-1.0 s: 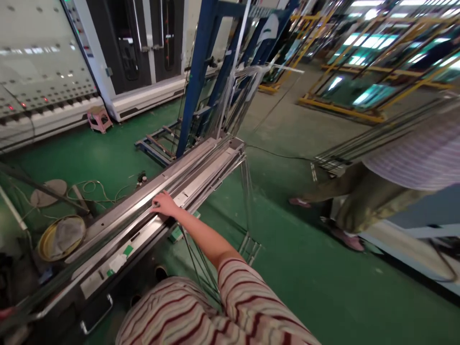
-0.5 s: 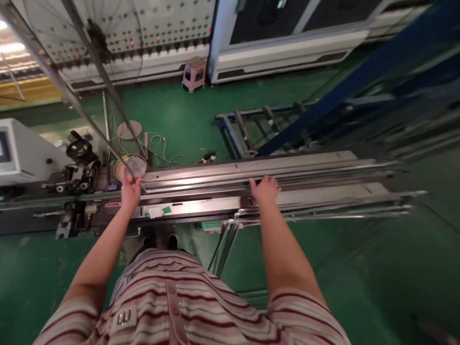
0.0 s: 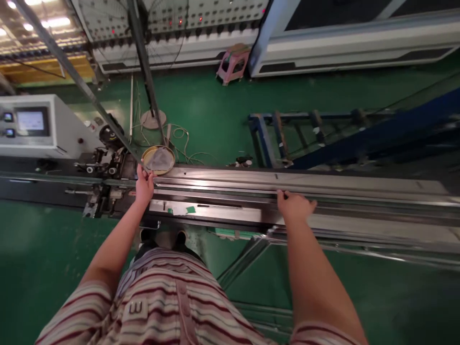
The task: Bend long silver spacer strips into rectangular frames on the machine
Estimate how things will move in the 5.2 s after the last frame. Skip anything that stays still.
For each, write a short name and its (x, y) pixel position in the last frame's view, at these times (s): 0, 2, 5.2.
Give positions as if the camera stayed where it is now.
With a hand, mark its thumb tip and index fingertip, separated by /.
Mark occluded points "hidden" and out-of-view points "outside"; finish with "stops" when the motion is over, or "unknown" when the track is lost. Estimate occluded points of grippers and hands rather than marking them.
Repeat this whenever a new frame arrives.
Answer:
rectangular silver spacer frame: (219, 190) (107, 183) (163, 191)
left hand: (152, 175)/(141, 161) (50, 220)/(37, 216) (91, 176)/(79, 161)
right hand: (279, 193)/(285, 196) (171, 176)/(169, 180) (218, 191)/(224, 193)

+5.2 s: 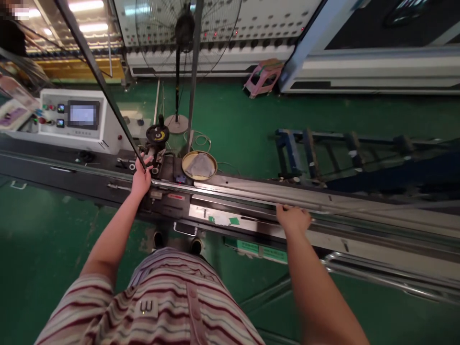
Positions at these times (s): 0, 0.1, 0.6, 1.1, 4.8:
rectangular silver spacer frame: (223, 196) (212, 194) (155, 178) (116, 172) (188, 182)
left hand: (152, 171)/(143, 154) (143, 170)/(135, 153) (89, 159)/(79, 146) unknown
right hand: (280, 205)/(283, 208) (269, 203)/(273, 206) (228, 196)/(238, 194) (183, 172)/(184, 176) (243, 194)/(268, 193)

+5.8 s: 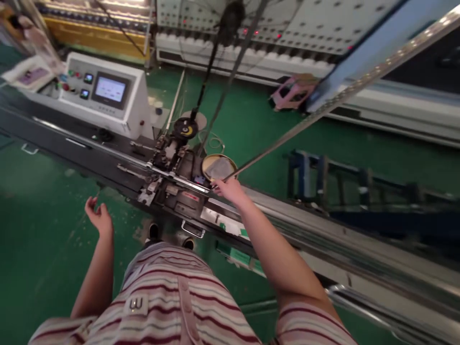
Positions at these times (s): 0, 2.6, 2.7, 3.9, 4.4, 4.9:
rectangular silver spacer frame: (133, 160) (285, 218) (280, 216) (135, 154) (102, 148) (54, 137)
left hand: (105, 205)/(91, 199) (220, 176)/(217, 156) (215, 175)/(212, 154) unknown
right hand: (215, 182)/(210, 184) (330, 238)/(342, 244) (326, 236)/(334, 241) (221, 175)/(222, 176) (163, 160)/(161, 162) (120, 147)/(119, 150)

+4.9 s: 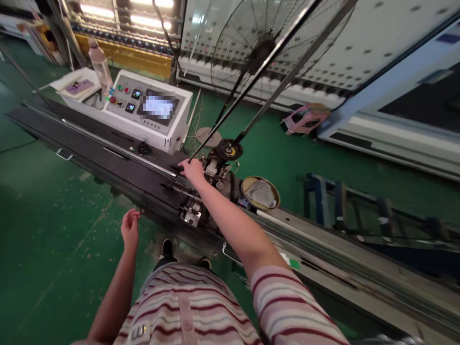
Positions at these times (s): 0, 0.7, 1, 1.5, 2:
rectangular silver spacer frame: (119, 147) (148, 330) outside outside outside
left hand: (136, 215)/(135, 210) outside outside outside outside
right hand: (183, 163)/(179, 165) (242, 315)/(233, 315) unknown

